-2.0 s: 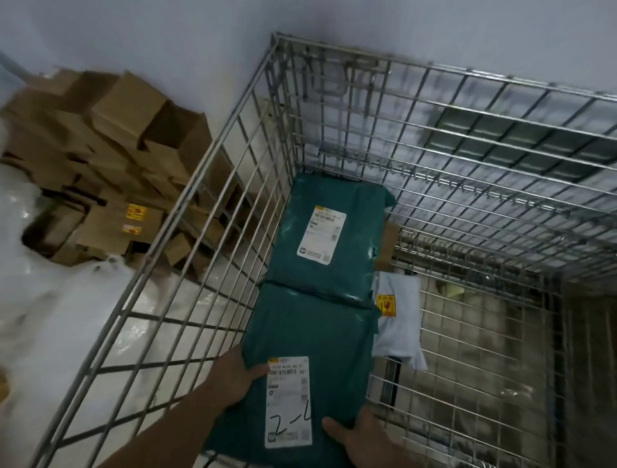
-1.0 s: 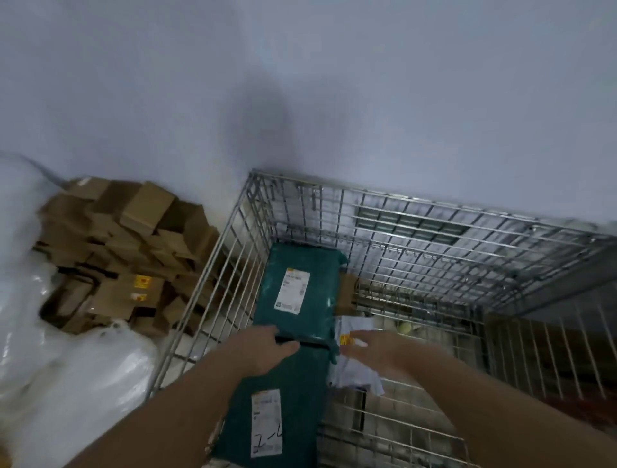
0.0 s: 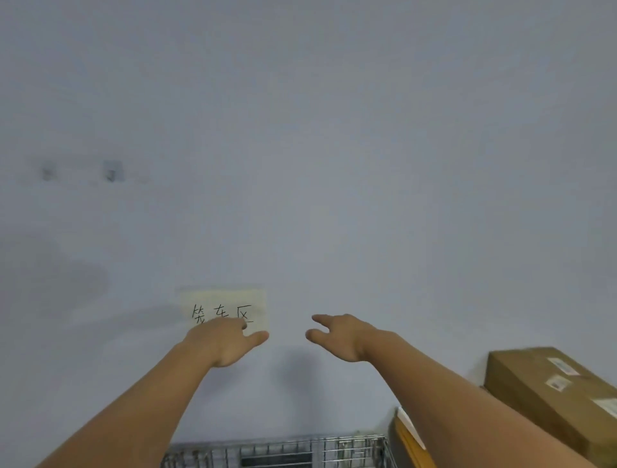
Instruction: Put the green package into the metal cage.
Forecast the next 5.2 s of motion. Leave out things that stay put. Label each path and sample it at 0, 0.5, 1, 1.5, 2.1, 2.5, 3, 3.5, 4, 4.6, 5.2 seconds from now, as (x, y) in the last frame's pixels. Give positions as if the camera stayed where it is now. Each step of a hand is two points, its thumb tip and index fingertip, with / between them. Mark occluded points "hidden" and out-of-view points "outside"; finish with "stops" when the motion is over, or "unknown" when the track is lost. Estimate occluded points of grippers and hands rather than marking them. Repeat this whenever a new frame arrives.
green package with plain white label: hidden outside outside outside outside outside outside outside outside outside (379, 443)
left hand: (265, 332)/(245, 323) (417, 379)/(387, 360) outside/(608, 465) outside outside outside outside outside outside outside (374, 452)/outside
right hand: (309, 330)/(316, 315) (540, 419)/(544, 398) outside outside outside outside outside outside outside outside (424, 448)/(441, 451)

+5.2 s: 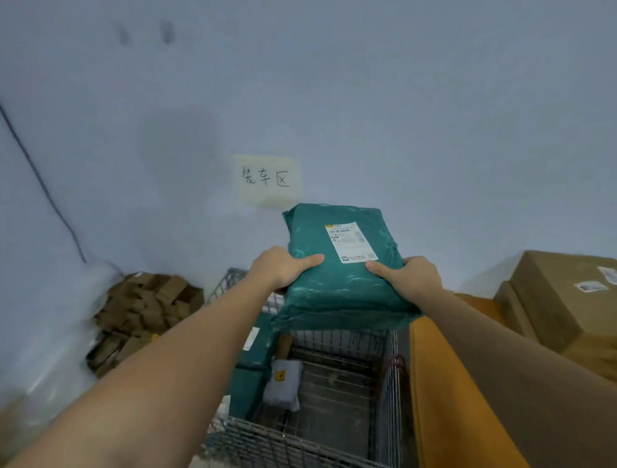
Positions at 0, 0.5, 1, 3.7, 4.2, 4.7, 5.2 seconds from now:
green package with plain white label: (345, 265) (283, 270) (279, 266) (296, 393) (288, 404) (286, 387) (286, 387)
left hand: (324, 257)/(296, 271) (267, 264)/(245, 281) (267, 264)/(245, 286) (280, 409)/(285, 403) (276, 418)/(284, 399) (280, 405)/(278, 394) (281, 306)/(275, 304)
right hand: (365, 263)/(388, 276) (302, 267)/(328, 280) (296, 266)/(320, 281) (312, 430)/(317, 442) (300, 459)/(314, 463) (309, 430)/(318, 435) (307, 308)/(322, 309)

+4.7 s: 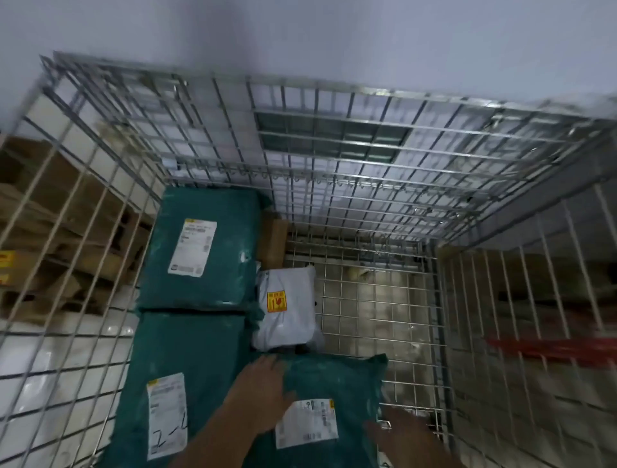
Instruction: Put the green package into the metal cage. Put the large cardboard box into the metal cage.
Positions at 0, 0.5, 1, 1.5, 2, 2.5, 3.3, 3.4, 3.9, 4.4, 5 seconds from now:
left hand: (297, 387)/(283, 352) (312, 219)/(245, 184) unknown
right hand: (364, 423)/(376, 412) (574, 224)/(537, 197) unknown

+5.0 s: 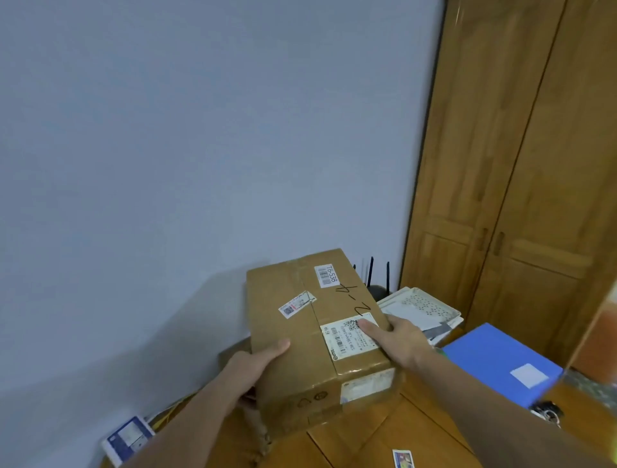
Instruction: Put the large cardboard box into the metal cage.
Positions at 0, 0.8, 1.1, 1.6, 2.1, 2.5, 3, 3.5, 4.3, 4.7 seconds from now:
large cardboard box with labels: (320, 333) outside hidden hidden hidden outside outside outside hidden hidden
left hand: (292, 340)/(271, 359) outside unknown
right hand: (358, 318)/(371, 320) outside outside unknown

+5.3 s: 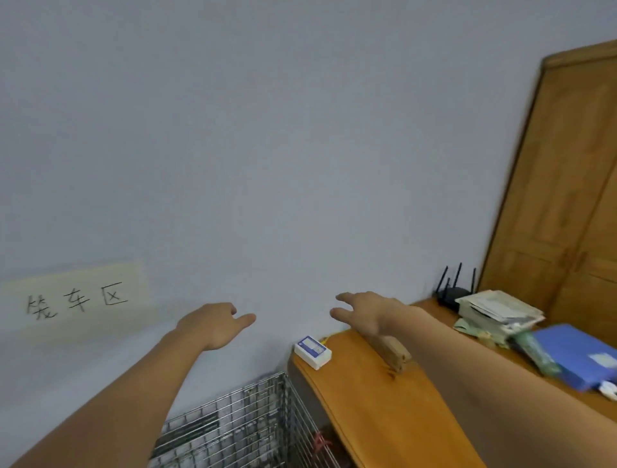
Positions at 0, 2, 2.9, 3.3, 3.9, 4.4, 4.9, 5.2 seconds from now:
flat cardboard box with appliance drawing: (390, 351) (400, 323) (402, 327) (413, 338) (424, 336) (418, 282) (364, 303) (286, 337)
left hand: (253, 313)/(234, 308) (404, 334)/(382, 350) (402, 343)/(380, 351) (404, 353)/(381, 356) (420, 356)/(406, 367) (396, 295)/(378, 304) (337, 319)/(323, 328) (257, 356)/(240, 371)
right hand: (329, 308)/(338, 295) (420, 327)/(435, 325) (421, 338)/(437, 335) (430, 354)/(451, 354) (442, 346)/(464, 342) (432, 287)/(452, 290) (379, 302)/(400, 300) (306, 333)/(332, 326)

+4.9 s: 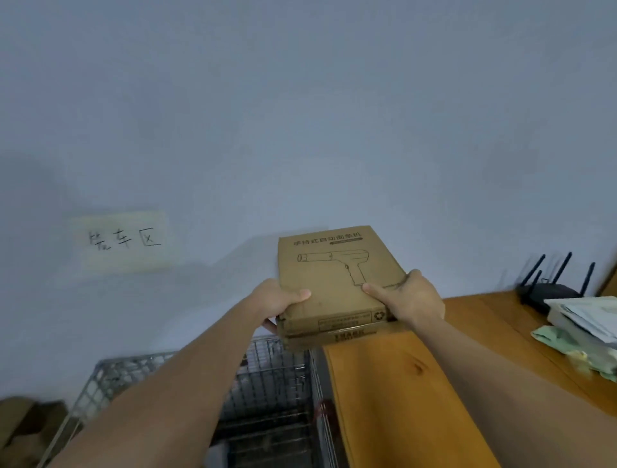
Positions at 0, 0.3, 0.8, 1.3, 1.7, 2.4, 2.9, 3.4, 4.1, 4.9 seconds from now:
flat cardboard box with appliance drawing: (339, 282) (242, 300) (101, 361) (84, 426) hidden hidden hidden hidden hidden (131, 422)
left hand: (310, 293)/(296, 300) (212, 314)/(197, 324) (60, 386)/(37, 404) (47, 467)/outside unknown
right hand: (364, 284)/(402, 287) (264, 302)/(306, 300) (122, 363)/(174, 352) (110, 418)/(159, 391) unknown

